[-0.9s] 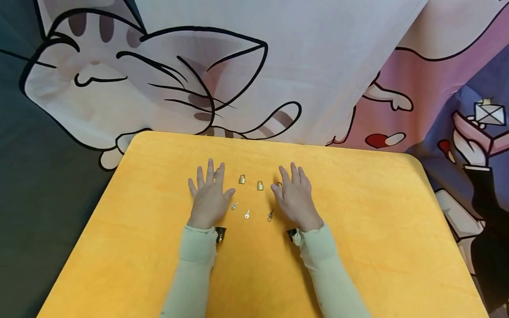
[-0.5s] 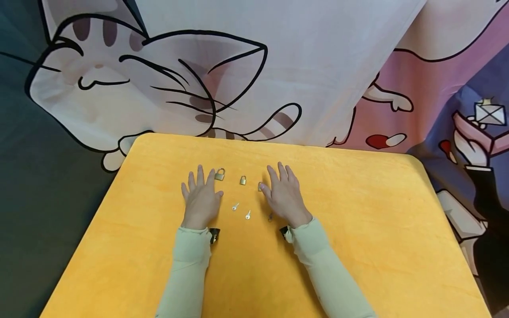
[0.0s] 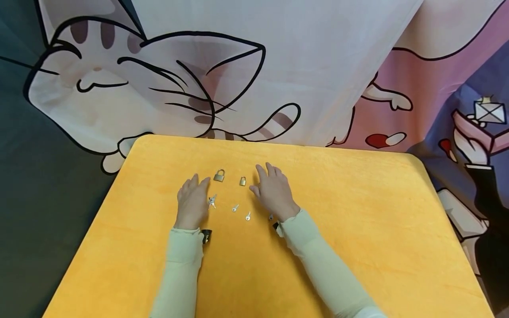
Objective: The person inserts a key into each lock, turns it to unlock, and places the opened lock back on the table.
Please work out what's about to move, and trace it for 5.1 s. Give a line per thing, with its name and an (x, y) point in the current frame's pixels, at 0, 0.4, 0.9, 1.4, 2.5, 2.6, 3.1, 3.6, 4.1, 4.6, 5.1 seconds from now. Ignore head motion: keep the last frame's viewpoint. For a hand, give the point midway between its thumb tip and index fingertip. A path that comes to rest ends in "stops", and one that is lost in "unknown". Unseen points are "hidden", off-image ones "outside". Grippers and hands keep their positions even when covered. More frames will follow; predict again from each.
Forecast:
large brass padlock: (220, 176) (220, 176) (220, 176) (220, 176) (216, 178) (216, 178) (220, 173) (237, 163) (257, 164) (269, 164) (269, 169)
bunch of silver keys: (212, 201) (212, 201) (212, 201) (212, 201) (213, 194) (213, 192) (211, 190) (214, 188) (230, 180) (247, 177) (252, 182)
left hand: (202, 189) (207, 194) (212, 197) (212, 199) (210, 197) (209, 196) (208, 191) (212, 182) (230, 179) (246, 176) (254, 177)
right hand: (253, 176) (245, 170) (229, 165) (217, 166) (215, 175) (215, 175) (216, 175) (232, 162) (255, 162) (268, 161) (269, 165)

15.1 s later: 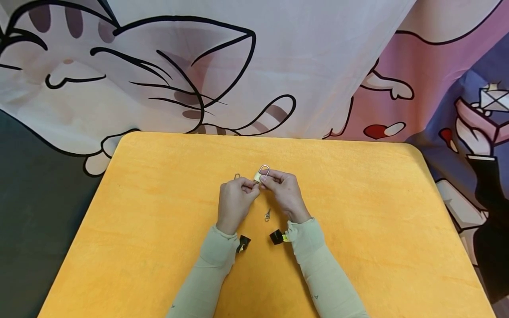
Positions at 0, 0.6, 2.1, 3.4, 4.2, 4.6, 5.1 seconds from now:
large brass padlock: (260, 175) (260, 175) (257, 173) (239, 171) (218, 168) (214, 170) (214, 172)
bunch of silver keys: (256, 185) (257, 190) (253, 188) (236, 185) (216, 182) (212, 184) (212, 185)
left hand: (256, 187) (257, 188) (253, 184) (235, 184) (214, 182) (210, 186) (210, 186)
right hand: (259, 176) (260, 176) (257, 175) (242, 172) (221, 168) (216, 171) (215, 173)

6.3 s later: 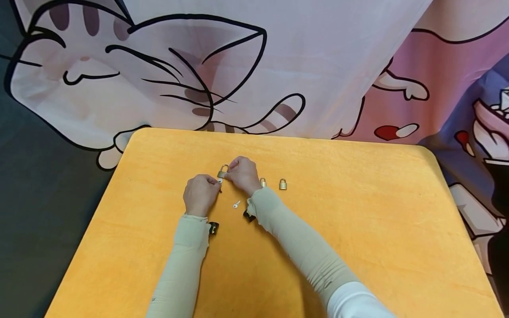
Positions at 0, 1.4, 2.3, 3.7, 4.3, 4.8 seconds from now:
small brass padlock: hidden (244, 177) hidden (242, 176) (251, 172) (255, 172)
small silver key: (236, 205) (236, 205) (236, 205) (237, 194) (241, 186) (248, 181)
left hand: (217, 185) (230, 188) (236, 207) (233, 199) (240, 187) (245, 183)
right hand: (226, 173) (249, 165) (242, 171) (240, 176) (250, 171) (254, 170)

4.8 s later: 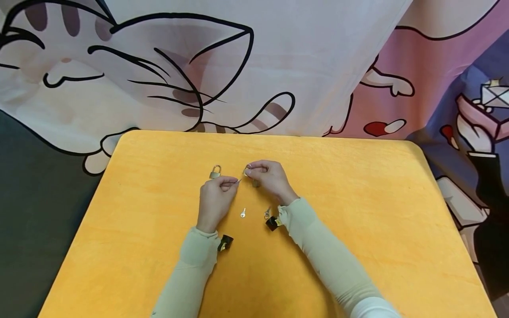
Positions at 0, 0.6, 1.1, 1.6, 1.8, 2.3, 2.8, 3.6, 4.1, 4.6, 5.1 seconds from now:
small silver key: (239, 181) (242, 182) (246, 182) (247, 182) stops
left hand: (237, 183) (242, 182) (244, 183) (245, 184) (245, 184) (245, 184) (245, 184) (247, 185) (247, 187) stops
right hand: (245, 170) (251, 171) (253, 172) (253, 174) (252, 175) stops

